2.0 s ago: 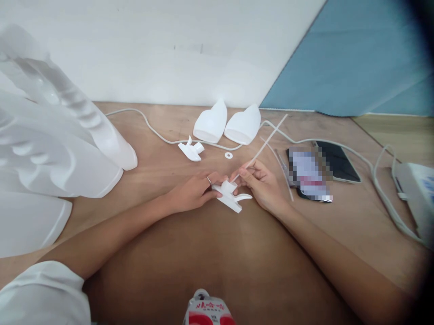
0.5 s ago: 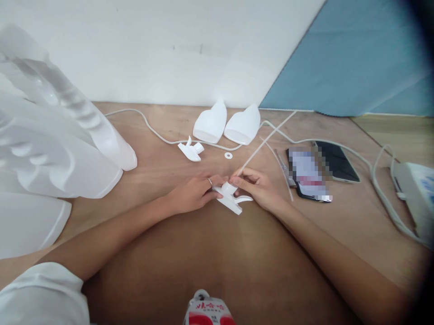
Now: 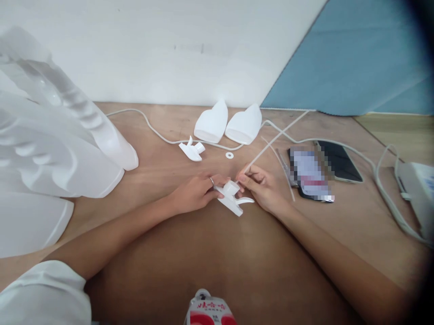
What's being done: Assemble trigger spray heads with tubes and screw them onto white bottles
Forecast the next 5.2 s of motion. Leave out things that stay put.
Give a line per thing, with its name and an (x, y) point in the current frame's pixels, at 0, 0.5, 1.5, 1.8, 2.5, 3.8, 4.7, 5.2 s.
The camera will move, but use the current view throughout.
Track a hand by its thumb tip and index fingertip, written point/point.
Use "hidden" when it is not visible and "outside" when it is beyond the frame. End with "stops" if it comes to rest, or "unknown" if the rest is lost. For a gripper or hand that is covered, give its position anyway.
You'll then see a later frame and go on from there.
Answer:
white trigger spray head: (231, 199) (233, 201) (237, 167) (265, 160) (360, 165) (205, 153) (211, 158) (212, 158)
thin translucent dip tube: (273, 141) (267, 130) (199, 135) (202, 142) (278, 169) hidden hidden hidden
white plastic bottle: (212, 124) (212, 124) (212, 123) (208, 97) (172, 179) (214, 239) stops
left hand: (222, 195)/(230, 186) (224, 197)/(234, 187) (217, 126)/(200, 128) (200, 122)/(186, 102) (144, 177)/(146, 162) (201, 167)/(195, 157) (206, 156)/(206, 153) (207, 156)/(208, 153)
right hand: (238, 177)/(240, 180) (231, 180)/(236, 185) (241, 171)/(245, 162) (276, 156)/(265, 154) (387, 149)/(359, 151) (212, 151)/(216, 157) (219, 163)/(210, 178) (215, 162)/(207, 179)

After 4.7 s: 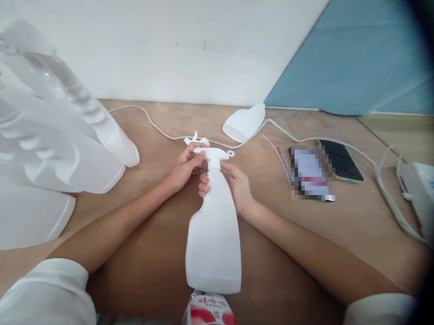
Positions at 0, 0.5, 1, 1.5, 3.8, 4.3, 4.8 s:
white trigger spray head: (212, 155) (213, 155) (213, 156) (215, 155) outside outside hidden
white plastic bottle: (214, 235) (212, 235) (213, 235) (213, 233) (35, 234) stops
white trigger spray head: (195, 140) (195, 140) (195, 140) (195, 140) (195, 140) (198, 146) (218, 173)
small white ring gasket: (231, 153) (231, 153) (231, 153) (231, 153) (223, 170) hidden hidden
left hand: (207, 152)/(207, 150) (209, 153)/(209, 150) (208, 152)/(209, 151) (200, 145)/(206, 144) unknown
right hand: (220, 160)/(211, 175) (216, 159)/(208, 176) (214, 164)/(207, 172) (223, 159)/(212, 169) (225, 172)/(219, 172) (226, 169)/(223, 170) (230, 180)/(218, 168)

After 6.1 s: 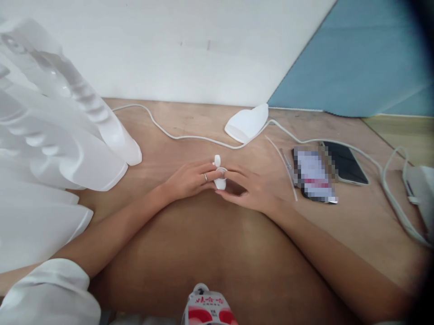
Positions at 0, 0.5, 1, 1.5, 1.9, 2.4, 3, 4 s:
small white ring gasket: hidden (221, 173) (220, 174) (219, 179) (220, 179) (220, 180) (223, 182) hidden
thin translucent dip tube: (285, 164) (261, 160) (243, 157) (257, 176) (266, 158) (314, 113) (262, 112) (251, 138)
left hand: (219, 186)/(224, 177) (220, 189)/(222, 168) (222, 192)/(221, 174) (220, 191)/(223, 177) (221, 192)/(221, 178) (219, 191)/(221, 181) (224, 192)/(219, 186) (226, 191)/(222, 185)
right hand: (220, 191)/(216, 176) (251, 155)/(256, 140) (247, 161)/(238, 154) (250, 156)/(244, 145) (246, 155)/(237, 155) (233, 167)/(227, 178) (231, 168)/(229, 179) (224, 175)/(220, 184)

